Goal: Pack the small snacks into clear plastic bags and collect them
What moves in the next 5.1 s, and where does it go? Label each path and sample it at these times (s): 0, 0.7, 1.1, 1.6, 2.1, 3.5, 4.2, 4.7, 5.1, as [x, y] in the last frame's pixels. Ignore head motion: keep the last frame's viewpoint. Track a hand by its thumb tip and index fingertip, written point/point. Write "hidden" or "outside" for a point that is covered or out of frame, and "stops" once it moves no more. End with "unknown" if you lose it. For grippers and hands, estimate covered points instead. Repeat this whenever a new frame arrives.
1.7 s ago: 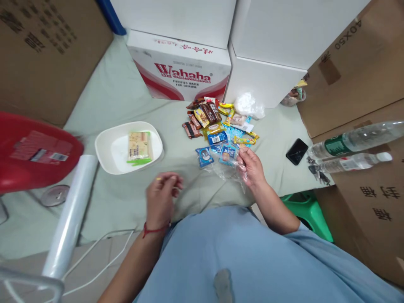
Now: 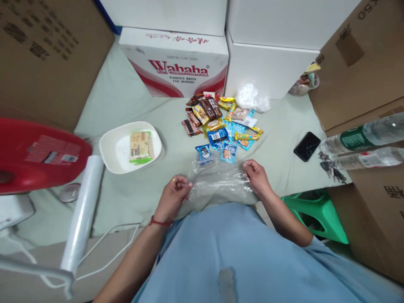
clear plastic wrap sheet: [218, 179] [215, 182] [214, 184] [214, 181] [210, 184] [210, 184] [210, 184] [215, 184] [211, 170]
golden yellow snack packet: [213, 125] [213, 125] [213, 125] [213, 125] [213, 125] [211, 178] stops
left hand: [194, 183]/[186, 183] [196, 169]/[193, 170] [184, 174]/[183, 177] [191, 180]/[191, 171] [185, 177]/[185, 159] [184, 180]/[187, 164] [190, 182]/[188, 165] [185, 217]/[193, 209] [182, 179]/[183, 181]
right hand: [242, 163]/[245, 166] [241, 158]/[242, 162] [239, 158]/[241, 162] [239, 158]/[240, 154] [257, 151]/[255, 153] [217, 183]/[211, 171] [214, 183]/[207, 169] [239, 207]/[233, 199] [236, 170]/[233, 172]

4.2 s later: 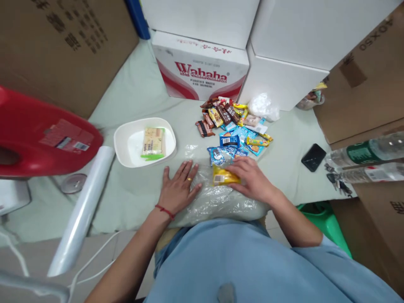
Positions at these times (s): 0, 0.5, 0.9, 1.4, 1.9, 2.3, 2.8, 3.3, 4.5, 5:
clear plastic wrap sheet: [218, 192] [222, 187] [219, 173] [220, 173] [214, 176] [217, 180] [230, 178] [230, 178] [204, 184] [133, 141]
golden yellow snack packet: [225, 176] [222, 179] [222, 179] [222, 179] [218, 180] [217, 178] [220, 178] [223, 175] [204, 186] [134, 141]
left hand: [200, 182]/[200, 164] [194, 219]/[202, 211] [195, 177]/[194, 180] [191, 182]/[197, 173] [214, 184]/[219, 184] [171, 163]/[177, 163] [219, 180]/[223, 178] [225, 191]/[232, 179] [202, 181]/[201, 175] [138, 137]/[120, 126]
right hand: [228, 184]/[222, 169] [250, 212]/[244, 203] [249, 173]/[245, 176] [228, 154]/[226, 147] [222, 183]/[212, 179] [224, 188]/[210, 184] [223, 189]/[214, 189] [247, 182]/[247, 175] [210, 179]/[206, 173] [238, 175]/[235, 177]

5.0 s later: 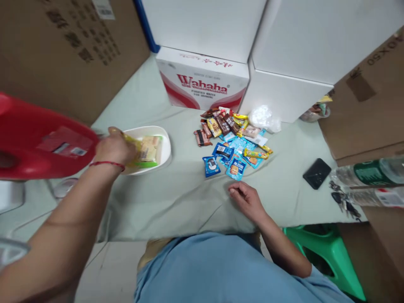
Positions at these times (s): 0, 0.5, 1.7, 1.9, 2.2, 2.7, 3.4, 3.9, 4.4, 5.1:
clear plastic wrap sheet: hidden hidden [238, 169] [229, 179] [230, 177] [221, 185] [217, 180] [208, 188] [221, 194] [206, 195]
right hand: [232, 190]/[229, 192] [266, 165]/[263, 168] [247, 172]/[247, 170] [241, 180]/[240, 179] [244, 178]/[246, 177] [240, 180]/[239, 179] [248, 177]/[245, 176] [247, 190]/[239, 190] [251, 185]/[245, 183] [230, 173]/[230, 176]

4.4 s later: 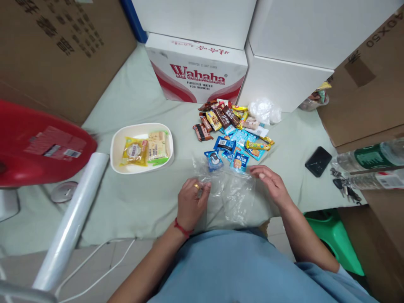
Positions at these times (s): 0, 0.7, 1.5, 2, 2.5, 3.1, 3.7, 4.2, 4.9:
clear plastic wrap sheet: [227, 187] [210, 189] [207, 194] stops
pale yellow and black snack packet: [213, 120] [213, 120] [212, 118] [226, 163] [209, 186] [211, 189] [212, 193] stops
dark blue snack packet: [225, 145] [225, 145] [225, 145] [225, 145] [225, 145] [225, 145] [225, 145] [220, 141] [213, 186]
left hand: [210, 182]/[208, 191] [181, 199]/[181, 191] [195, 188]/[195, 171] [195, 188]/[195, 171] [195, 188]/[191, 169] [194, 189]/[194, 172] stops
right hand: [256, 176]/[250, 174] [233, 166]/[232, 169] [215, 127]/[214, 116] [234, 157]/[233, 155] [216, 193]/[209, 179] [215, 192]/[210, 181] [242, 136]/[239, 137] [220, 147]/[222, 141] [216, 187]/[212, 181]

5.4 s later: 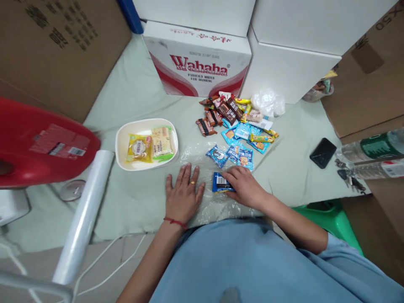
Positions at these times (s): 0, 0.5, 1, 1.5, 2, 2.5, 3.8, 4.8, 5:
clear plastic wrap sheet: [218, 189] [218, 189] [218, 189] [216, 175] [217, 171] [213, 177] [232, 177] [207, 171] [211, 166]
dark blue snack packet: [222, 182] [212, 180] [220, 178] [220, 178] [220, 178] [219, 176] [220, 172] [206, 169] [209, 165]
left hand: [202, 183]/[199, 167] [198, 183]/[197, 167] [180, 204]/[193, 185] [181, 186]/[183, 188] [175, 184]/[179, 170] [215, 188]/[224, 178] [224, 188]/[231, 178] [199, 196]/[202, 194] [194, 192]/[198, 189]
right hand: [225, 191]/[219, 175] [216, 188]/[210, 173] [233, 205]/[226, 184] [245, 188]/[244, 192] [237, 149]/[236, 144] [223, 168]/[214, 168] [242, 180]/[235, 174] [201, 184]/[202, 175] [213, 171]/[207, 170]

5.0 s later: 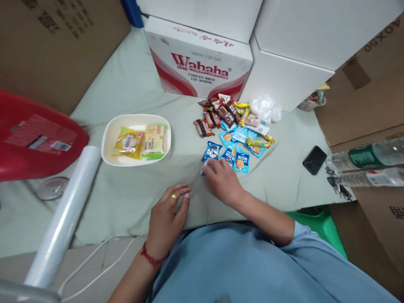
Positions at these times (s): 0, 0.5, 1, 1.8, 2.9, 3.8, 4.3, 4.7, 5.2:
clear plastic wrap sheet: [207, 168] [204, 190] [134, 133] [134, 114] [136, 130] stops
pale yellow and black snack packet: hidden [208, 195] [134, 137] [130, 111] [136, 133] stops
dark blue snack packet: [206, 167] [199, 186] [137, 123] [139, 118] [136, 120] stops
clear plastic wrap sheet: hidden hidden hidden hidden [236, 159] [227, 161] [230, 158] [228, 154] [221, 155]
left hand: [190, 194]/[193, 191] [207, 187]/[209, 177] [124, 112]/[129, 121] [160, 115]/[151, 106] [236, 166]/[232, 160] [223, 161]/[222, 166] [226, 160]/[223, 162] [223, 160]/[218, 161] [214, 151]/[209, 154]
right hand: [209, 173]/[203, 172] [205, 185]/[199, 181] [241, 175]/[237, 176] [275, 132]/[273, 134] [235, 155]/[239, 157] [231, 159]/[230, 160] [239, 153]/[241, 152] [238, 153]/[240, 148] [231, 165]/[229, 171]

